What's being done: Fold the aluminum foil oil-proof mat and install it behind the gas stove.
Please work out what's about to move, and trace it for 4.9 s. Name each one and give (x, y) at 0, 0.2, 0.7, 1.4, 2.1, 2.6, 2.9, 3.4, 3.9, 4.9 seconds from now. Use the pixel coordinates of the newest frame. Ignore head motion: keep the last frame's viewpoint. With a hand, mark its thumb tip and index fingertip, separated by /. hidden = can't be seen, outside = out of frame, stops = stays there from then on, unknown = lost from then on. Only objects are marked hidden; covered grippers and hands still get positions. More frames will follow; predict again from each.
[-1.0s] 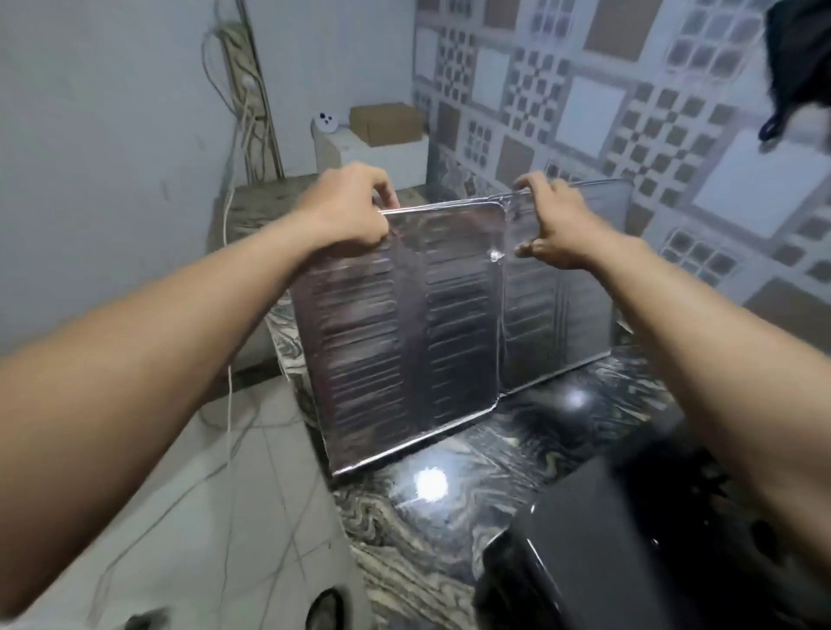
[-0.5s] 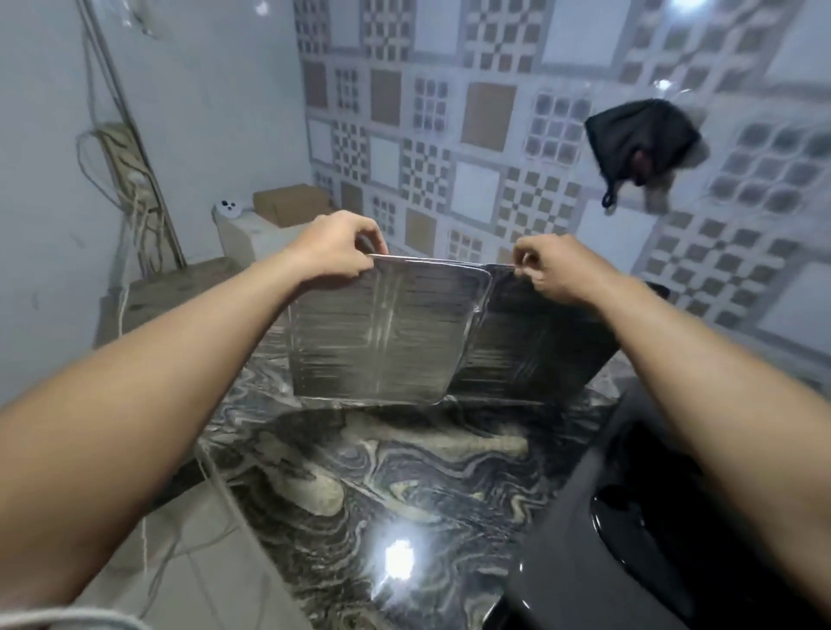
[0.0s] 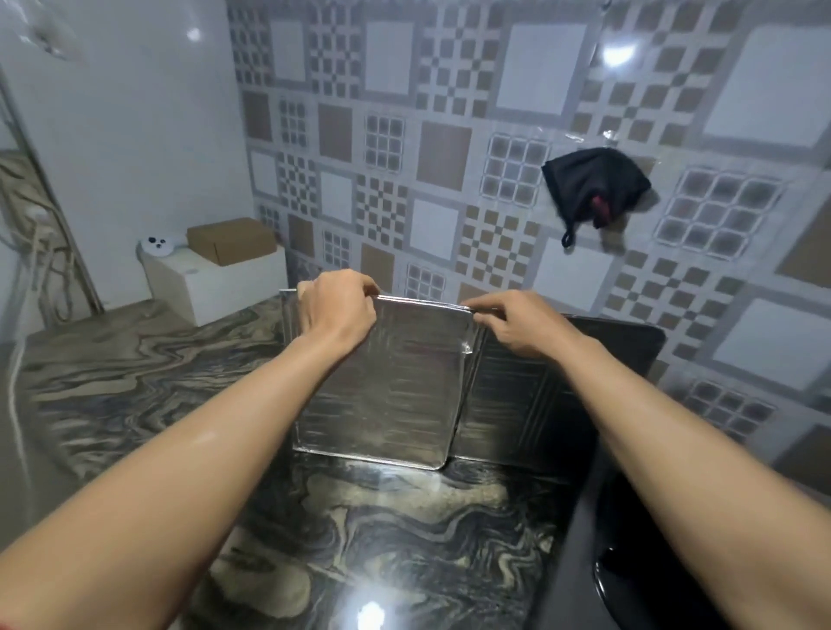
foldable aluminum foil splash guard: (457, 383) (458, 384) (455, 389) (454, 389) (504, 357) (564, 359) (607, 367) (618, 372) (745, 412) (713, 403)
left hand: (363, 287)/(378, 280) (365, 295)/(348, 265) (418, 298)/(321, 296) (401, 315)/(315, 294) (410, 320)/(428, 292) (462, 314)/(495, 293) (506, 320)/(541, 293) (541, 324)/(553, 296) (632, 359)/(629, 318) (598, 377)/(596, 379)
right hand: (476, 315)/(462, 304) (479, 312)/(460, 305) (486, 323)/(447, 305) (476, 317)/(447, 299) (532, 305)/(519, 272) (630, 321)/(595, 286) (664, 337)/(643, 299) (629, 322)/(601, 286) (734, 348)/(712, 301) (619, 335)/(616, 306)

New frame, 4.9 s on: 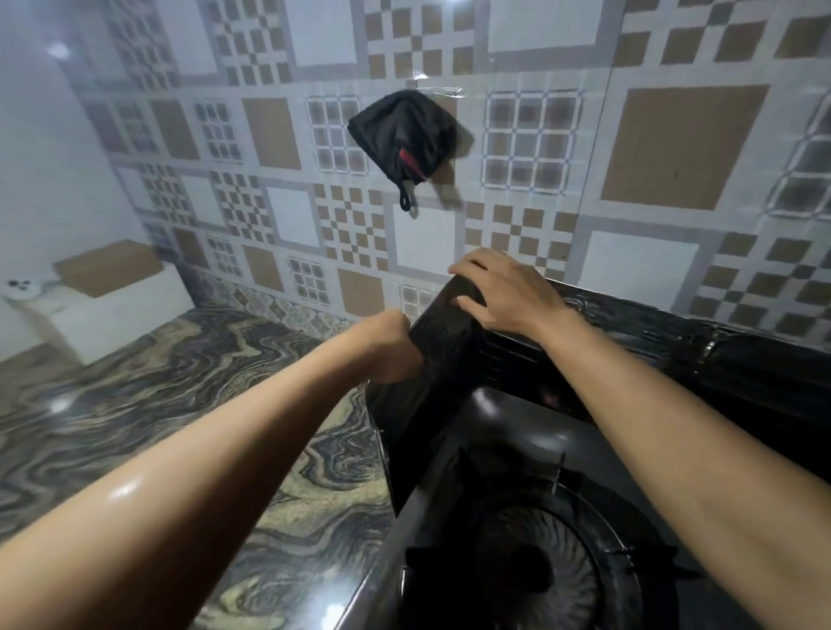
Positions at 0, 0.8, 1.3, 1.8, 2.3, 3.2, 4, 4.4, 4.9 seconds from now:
foldable aluminum foil splash guard: (545, 357) (584, 362) (587, 352) (605, 359) (622, 359) (627, 365) (584, 356) (599, 356) (617, 358)
left hand: (405, 355)/(406, 356) (421, 357)/(424, 339) (429, 341)/(447, 266) (463, 333)/(460, 263) (618, 356)/(613, 282) (610, 350)/(615, 296) (404, 363)/(416, 347) (416, 382)/(445, 373) (470, 318)/(479, 269)
right hand: (455, 299)/(454, 267) (529, 311)/(512, 285) (554, 328)/(524, 293) (650, 351)/(635, 316) (736, 360)/(697, 318) (679, 349)/(653, 305) (547, 319)/(504, 295) (577, 324)/(537, 299) (602, 324)/(573, 297)

